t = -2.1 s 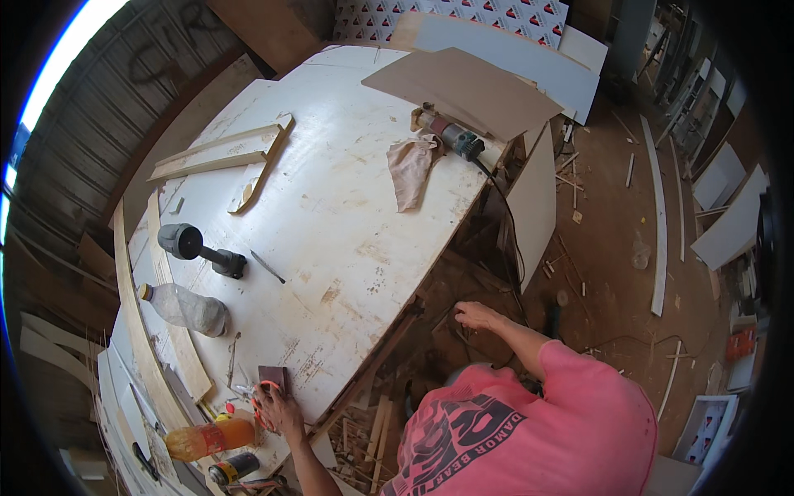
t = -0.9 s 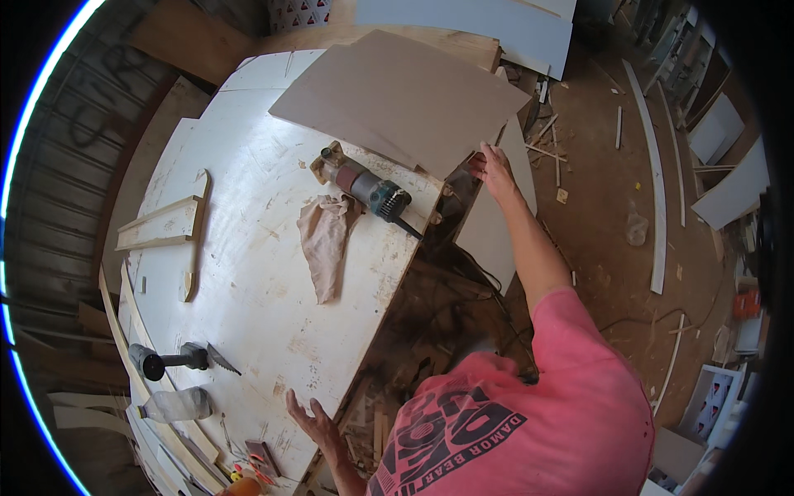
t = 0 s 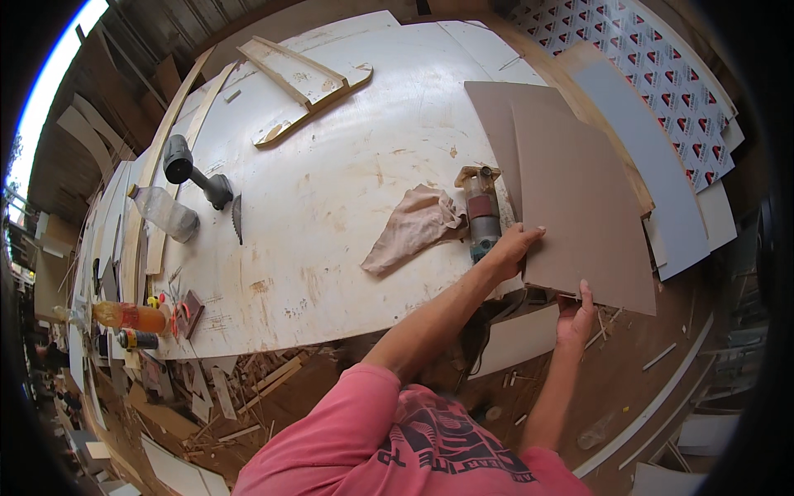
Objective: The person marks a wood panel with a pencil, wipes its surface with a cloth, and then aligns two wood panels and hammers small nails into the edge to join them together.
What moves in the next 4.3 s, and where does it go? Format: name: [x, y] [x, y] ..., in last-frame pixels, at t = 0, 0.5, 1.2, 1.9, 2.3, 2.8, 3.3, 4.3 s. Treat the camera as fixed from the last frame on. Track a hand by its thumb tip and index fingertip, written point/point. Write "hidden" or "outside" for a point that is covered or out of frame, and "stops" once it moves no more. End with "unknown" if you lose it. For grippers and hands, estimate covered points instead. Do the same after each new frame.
brown laminated wood panel with white back: [581, 201] [543, 212] [331, 282] [338, 271] [340, 273] [339, 272] [338, 274] [300, 265]
left hand: [545, 227]/[545, 228] [489, 284]/[490, 268] [286, 347]/[294, 332] [317, 372]/[317, 343] [318, 370]/[317, 342] [318, 368]/[318, 342] [320, 368]/[319, 342] [263, 358]/[255, 339]
right hand: [584, 282]/[586, 275] [560, 336]/[568, 315] [341, 375]/[346, 364] [334, 372]/[333, 362] [326, 374]/[325, 374] [331, 369]/[328, 374] [340, 381]/[344, 383] [319, 359]/[320, 361]

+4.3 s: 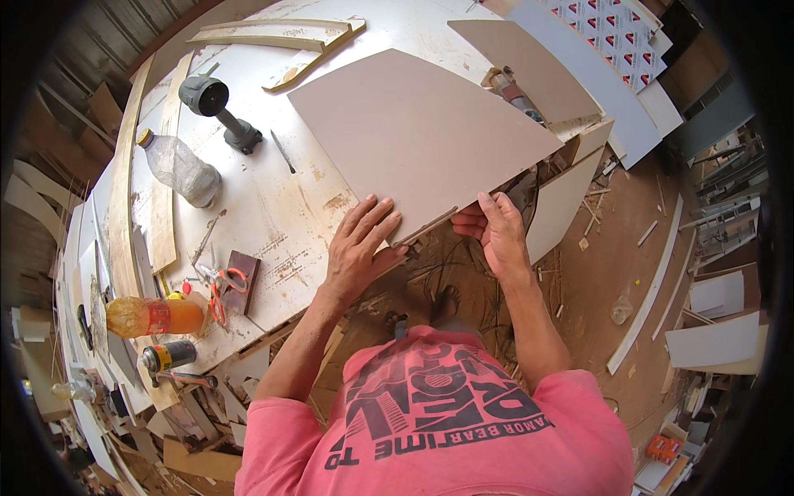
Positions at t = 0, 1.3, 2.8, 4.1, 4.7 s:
brown laminated wood panel with white back: [416, 134] [429, 25] [487, 44] [495, 38] [502, 38]
left hand: [398, 247]/[396, 214] [367, 76]/[327, 53] [579, 92]/[551, 76] [541, 111]/[561, 81] [542, 117]/[560, 82]
right hand: [483, 195]/[477, 205] [433, 52]/[432, 35] [526, 135]/[530, 125] [563, 112]/[561, 96] [558, 112]/[562, 96]

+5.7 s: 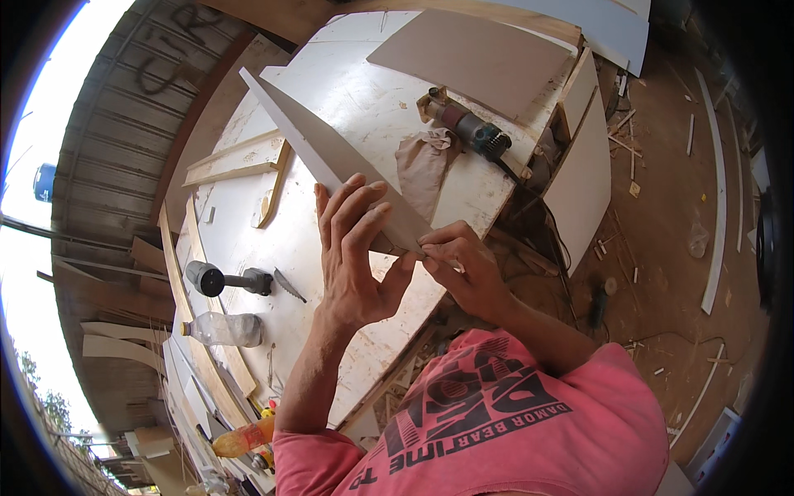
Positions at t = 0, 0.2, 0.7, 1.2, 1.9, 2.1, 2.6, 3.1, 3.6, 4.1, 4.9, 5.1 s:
brown laminated wood panel with white back: [341, 167] [335, 170] [330, 152] [323, 158] [314, 175] [314, 182] [323, 179] [318, 182] [332, 175] [348, 164] [331, 180] [347, 170]
left hand: [416, 250]/[391, 204] [406, 256]/[375, 212] [421, 256]/[375, 213] [432, 253]/[339, 205] [424, 245]/[369, 203] [432, 228]/[376, 191] [453, 211]/[402, 191] [439, 221]/[397, 190] [428, 251]/[379, 209] [428, 245]/[386, 194] [453, 213]/[411, 181] [359, 332]/[334, 321]
right hand: [428, 266]/[433, 256] [424, 276]/[432, 264] [421, 270]/[426, 252] [429, 261]/[424, 234] [431, 249]/[429, 228] [447, 224]/[443, 203] [468, 177]/[464, 163] [464, 194]/[458, 166] [429, 270]/[419, 238] [477, 204]/[471, 196] [471, 219]/[468, 189] [459, 219]/[467, 197]

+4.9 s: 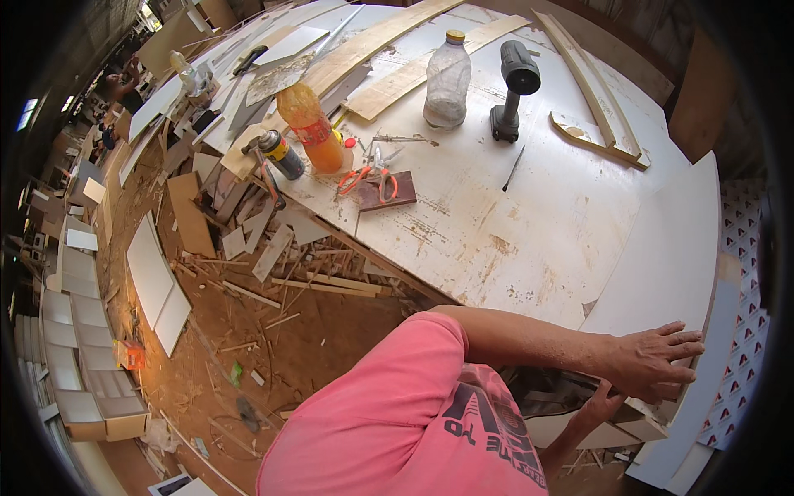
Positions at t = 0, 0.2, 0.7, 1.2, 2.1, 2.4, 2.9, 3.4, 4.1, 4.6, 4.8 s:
brown laminated wood panel with white back: [660, 267] [651, 265] [653, 282] [655, 287] [679, 318] [686, 323] [677, 322] [686, 298] [673, 291] [674, 283] [675, 283]
claw hammer with orange and black handle: [267, 176] [267, 176] [263, 180] [264, 171] [228, 60] hidden hidden hidden [629, 426] [631, 425] [637, 420]
left hand: [658, 399]/[683, 377] [576, 327]/[596, 309] [267, 208]/[256, 204] [281, 197]/[270, 198] [307, 183]/[318, 149] [732, 293]/[734, 282] [724, 364]/[725, 351] [702, 392]/[711, 378] [688, 396]/[686, 380] stops
right hand: [610, 376]/[626, 368] [617, 371]/[624, 369] [634, 364]/[641, 366] [638, 365]/[645, 366] [648, 364]/[674, 357] [645, 355]/[677, 351] [650, 374]/[674, 365] unknown

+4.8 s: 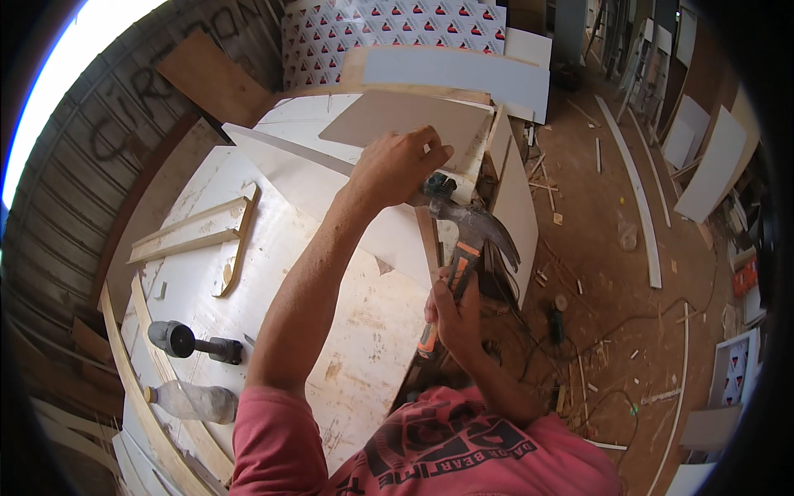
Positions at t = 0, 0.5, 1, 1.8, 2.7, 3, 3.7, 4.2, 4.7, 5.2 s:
brown laminated wood panel with white back: [329, 208] [328, 205] [328, 206] [331, 202] [318, 200] [336, 211] [356, 187] [334, 213] [303, 290] [322, 290]
claw hammer with orange and black handle: [460, 267] [458, 268] [459, 274] [461, 274] [471, 259] [465, 290] [438, 287] [455, 289] [470, 249] [441, 231]
left hand: [445, 150]/[431, 152] [441, 150]/[430, 149] [439, 150]/[429, 150] [431, 151]/[425, 149] [440, 182]/[421, 169] [417, 213]/[417, 199] [411, 201]/[409, 193] [396, 237]/[380, 210] [348, 374]/[299, 351] [341, 391]/[334, 376]
right hand: [440, 281]/[441, 272] [435, 285]/[438, 275] [436, 296]/[440, 285] [435, 290]/[439, 287] [451, 277]/[452, 271] [450, 304]/[452, 301] [419, 299]/[421, 299] [443, 300]/[445, 299] [458, 256]/[461, 259] [429, 236]/[436, 239]

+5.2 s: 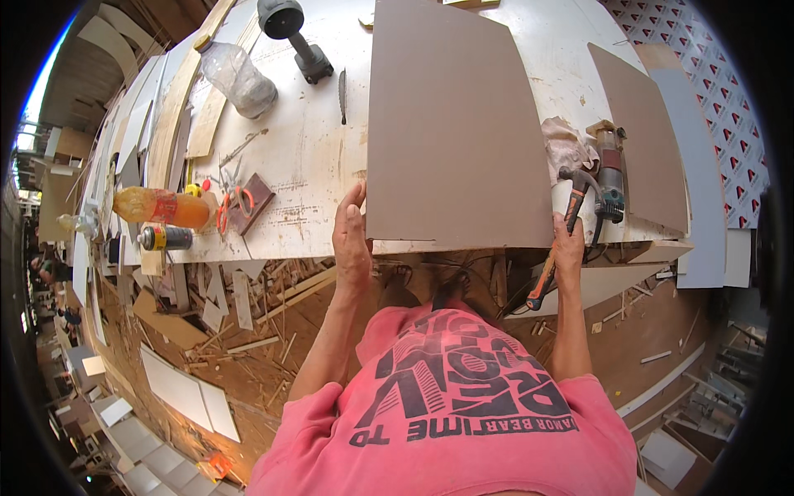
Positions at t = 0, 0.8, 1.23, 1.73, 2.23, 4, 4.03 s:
brown laminated wood panel with white back: [453, 124] [440, 167] [430, 172] [434, 169] [425, 167] [374, 161] [369, 159]
claw hammer with orange and black handle: [568, 223] [549, 267] [535, 284] [562, 201] [566, 170] [569, 202] [569, 202]
left hand: [352, 206]/[364, 186] [370, 273]/[370, 250] [350, 264]/[350, 246] [312, 272]/[303, 263] [338, 273]/[329, 268] [242, 302]/[221, 289] [243, 307]/[219, 295]
right hand: [560, 214]/[559, 223] [540, 263]/[544, 264] [527, 276]/[531, 279] [555, 209]/[568, 197] [546, 189]/[550, 172] [527, 35]/[515, 35] [524, 36]/[513, 36]

